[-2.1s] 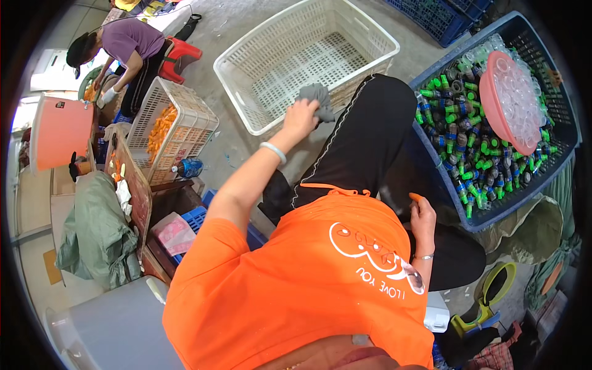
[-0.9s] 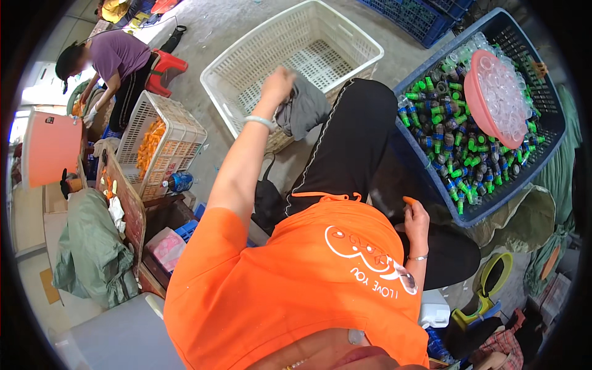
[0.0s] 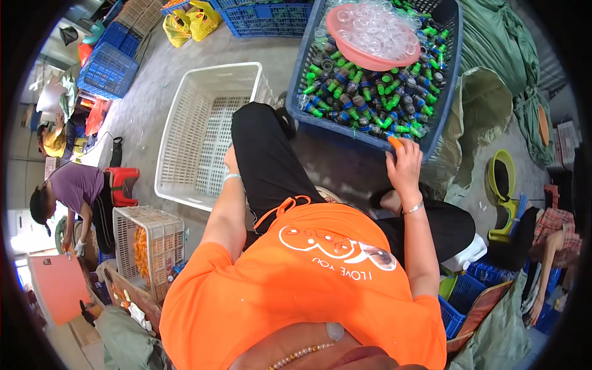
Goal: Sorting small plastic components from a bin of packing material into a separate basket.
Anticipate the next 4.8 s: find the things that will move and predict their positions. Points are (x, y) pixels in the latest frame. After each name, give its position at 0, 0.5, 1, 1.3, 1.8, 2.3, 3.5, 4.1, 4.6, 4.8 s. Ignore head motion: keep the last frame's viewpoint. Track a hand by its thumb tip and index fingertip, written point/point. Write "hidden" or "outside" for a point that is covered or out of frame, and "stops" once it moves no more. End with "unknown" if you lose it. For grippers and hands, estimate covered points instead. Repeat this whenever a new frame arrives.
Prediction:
gray cloth: (232, 140) (232, 126) (229, 132) (227, 137) (223, 147) stops
large dark blue crate of parts: (375, 69) (364, 68) (369, 66) (372, 63) (370, 53) (375, 50) (373, 56) (373, 60) (370, 68) (376, 68)
pink plastic basin: (373, 35) (373, 35) (373, 35) (373, 35) (373, 35) (364, 31) (392, 6) (498, 83) (447, 135) (446, 147)
left hand: (243, 146)/(236, 142) (236, 135)/(229, 135) (231, 141)/(229, 135) (301, 128)/(304, 115) (324, 134)/(326, 125) (336, 123)/(328, 100) (341, 114)/(342, 91) (339, 115)/(336, 91) (331, 115)/(330, 90) (335, 111)/(333, 89)
right hand: (391, 153)/(392, 140) (377, 149)/(373, 135) (381, 145)/(372, 136) (380, 144)/(373, 137) (379, 146)/(370, 139) (378, 77)/(381, 57) (430, 29)/(419, 20) (511, 103)/(507, 93) (458, 146)/(459, 149) (455, 159)/(457, 157)

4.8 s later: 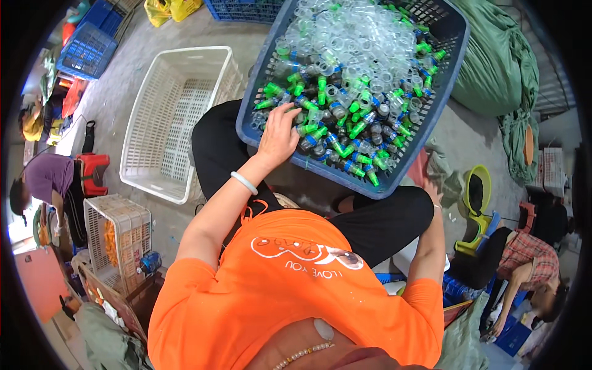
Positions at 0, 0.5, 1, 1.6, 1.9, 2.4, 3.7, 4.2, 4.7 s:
round blue mesh basket: hidden hidden hidden (381, 304) (360, 299) (343, 295) (172, 136) (179, 150) (179, 150)
small black bag with strap: (206, 248) (206, 248) (206, 248) (206, 248) (206, 248) (206, 248) (206, 248) (206, 248) (230, 249)
green-tipped plastic nozzle: hidden hidden hidden (288, 121) (329, 142) (291, 147) hidden (173, 228) (228, 245)
clear plastic cap: hidden hidden (329, 117) (431, 293) hidden hidden hidden hidden hidden
left hand: (298, 131)/(298, 108) (287, 140)/(281, 124) (274, 136)/(273, 127) (285, 111)/(299, 111) (336, 137)/(335, 141) (304, 147)/(298, 157) (138, 186)/(144, 184) (179, 224)/(181, 228) (232, 243)/(232, 248)
right hand: (427, 181)/(429, 178) (346, 125)/(354, 118) (325, 121)/(332, 105) (436, 302)/(439, 289) (384, 294)/(388, 292) (368, 286)/(369, 287) (180, 130)/(179, 121) (271, 110)/(272, 103) (273, 125)/(272, 118)

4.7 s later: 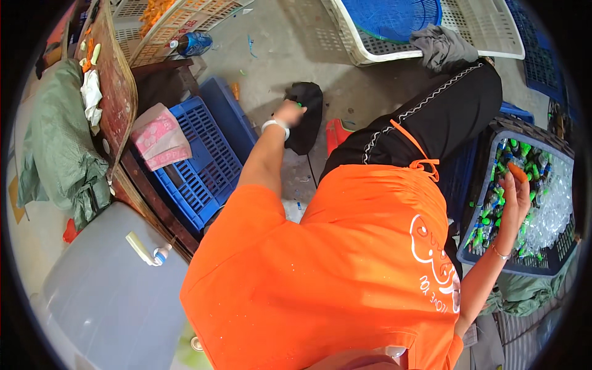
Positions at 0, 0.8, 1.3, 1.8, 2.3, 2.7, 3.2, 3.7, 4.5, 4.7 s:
small black bag with strap: (303, 116) (300, 110) (302, 129) hidden hidden hidden hidden hidden hidden hidden
green-tipped plastic nozzle: (299, 105) (305, 115) (284, 192) (318, 144) (370, 73) (512, 103) (515, 221) (510, 224) (513, 101) (454, 15)
clear plastic cap: hidden hidden hidden hidden hidden (481, 197) (503, 209) (498, 209) (502, 91) hidden
left hand: (306, 109)/(297, 111) (309, 118)/(305, 118) (286, 200)/(288, 197) (270, 213)/(275, 202) (367, 74)/(359, 65) (497, 90)/(493, 91) (517, 186)/(523, 176) (513, 188)/(520, 178) (507, 69)/(514, 60) (447, 10)/outside
right hand: (511, 175)/(512, 165) (493, 179)/(495, 170) (488, 176)/(490, 166) (477, 183)/(481, 174) (480, 194)/(489, 188) (479, 190)/(487, 186) (514, 212)/(511, 205) (497, 212)/(506, 210) (495, 197)/(480, 189) (481, 199)/(477, 189)

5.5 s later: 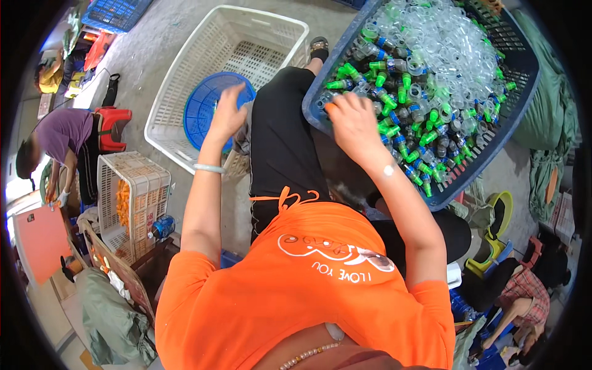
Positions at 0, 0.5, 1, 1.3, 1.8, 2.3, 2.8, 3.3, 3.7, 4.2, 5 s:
green-tipped plastic nozzle: hidden hidden hidden hidden (363, 95) (386, 146) (370, 154) (234, 84) hidden hidden hidden
green-tipped plastic nozzle: hidden hidden hidden hidden hidden hidden hidden hidden hidden (386, 139) (366, 151)
clear plastic cap: hidden hidden hidden hidden (413, 140) (390, 148) (374, 155) hidden hidden hidden hidden
clear plastic cap: hidden hidden hidden hidden hidden hidden hidden hidden (415, 125) (393, 140) (369, 151)
left hand: (246, 105)/(244, 87) (344, 78)/(347, 70) (312, 72)/(312, 63) (334, 83)/(334, 75) (369, 103)/(362, 91) (378, 150)/(381, 130) (362, 162)/(375, 141) (240, 82)/(232, 69) (359, 126)/(370, 110) (380, 152)/(380, 134) (356, 158)/(369, 137)
right hand: (337, 117)/(332, 108) (349, 113)/(349, 106) (325, 101)/(324, 95) (349, 118)/(356, 111) (417, 144)/(420, 133) (385, 156)/(391, 135) (377, 152)/(369, 158) (432, 90)/(451, 91) (410, 128)/(420, 115) (393, 142)/(394, 132) (369, 151)/(366, 155)

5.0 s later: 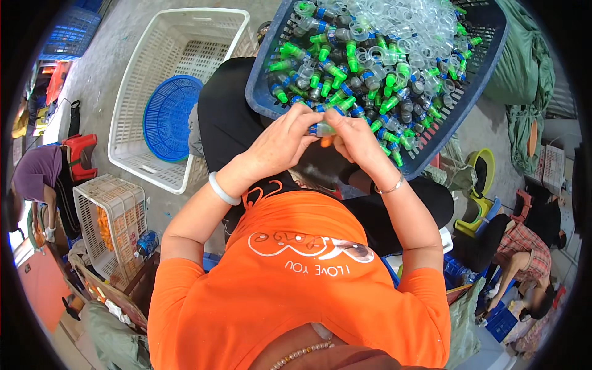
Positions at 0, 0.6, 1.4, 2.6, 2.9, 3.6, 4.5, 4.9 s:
green-tipped plastic nozzle: hidden hidden (347, 120) (329, 128) (322, 132) hidden hidden hidden
green-tipped plastic nozzle: hidden hidden hidden hidden hidden hidden (354, 125) (333, 128)
clear plastic cap: hidden (404, 74) (353, 119) (335, 128) (327, 133) hidden hidden hidden
clear plastic cap: hidden hidden hidden hidden hidden hidden (361, 125) (339, 129)
left hand: (312, 139)/(321, 114) (260, 91)/(251, 75) (338, 127)/(339, 113) (317, 142)/(326, 118) (308, 142)/(317, 121) (288, 110)/(296, 92) (344, 136)/(347, 117) (324, 139)/(331, 116)
right hand: (325, 129)/(324, 133) (393, 77)/(409, 69) (362, 121)/(358, 108) (336, 127)/(336, 136) (320, 144)/(327, 129) (388, 79)/(385, 62) (355, 134)/(361, 113) (333, 138)/(339, 123)

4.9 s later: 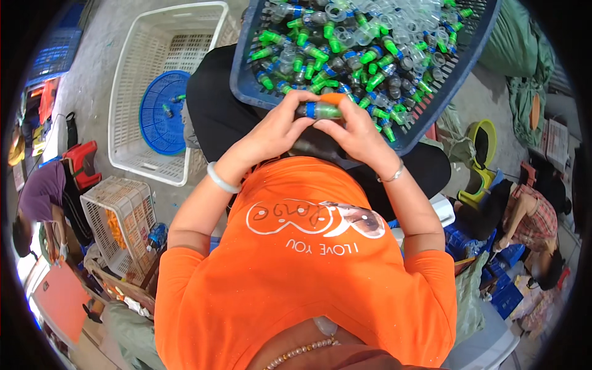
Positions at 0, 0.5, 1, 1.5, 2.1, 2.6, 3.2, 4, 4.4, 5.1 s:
green-tipped plastic nozzle: (319, 110) (247, 79) hidden hidden hidden hidden hidden hidden hidden hidden
green-tipped plastic nozzle: hidden hidden hidden (333, 103) (336, 121) (290, 103) hidden hidden hidden hidden
green-tipped plastic nozzle: hidden hidden hidden hidden hidden hidden hidden (338, 105) (334, 109) (174, 85)
clear plastic cap: (326, 111) (252, 76) hidden hidden hidden hidden hidden hidden hidden hidden
clear plastic cap: hidden hidden hidden (352, 103) (341, 121) (296, 102) hidden hidden hidden hidden
left hand: (312, 121)/(316, 99) (241, 96)/(234, 78) (277, 89)/(271, 77) (327, 111)/(328, 96) (324, 130)/(330, 108) (276, 113)/(277, 93) (312, 93)/(308, 80) (333, 114)/(331, 100) (326, 113)/(326, 98) (189, 87)/(176, 79)
right hand: (319, 120)/(326, 105) (357, 108)/(368, 95) (383, 107)/(394, 99) (355, 112)/(362, 96) (337, 128)/(342, 116) (343, 123)/(348, 127) (396, 118)/(400, 105) (345, 108)/(348, 95) (334, 119)/(338, 104) (399, 71)/(413, 62)

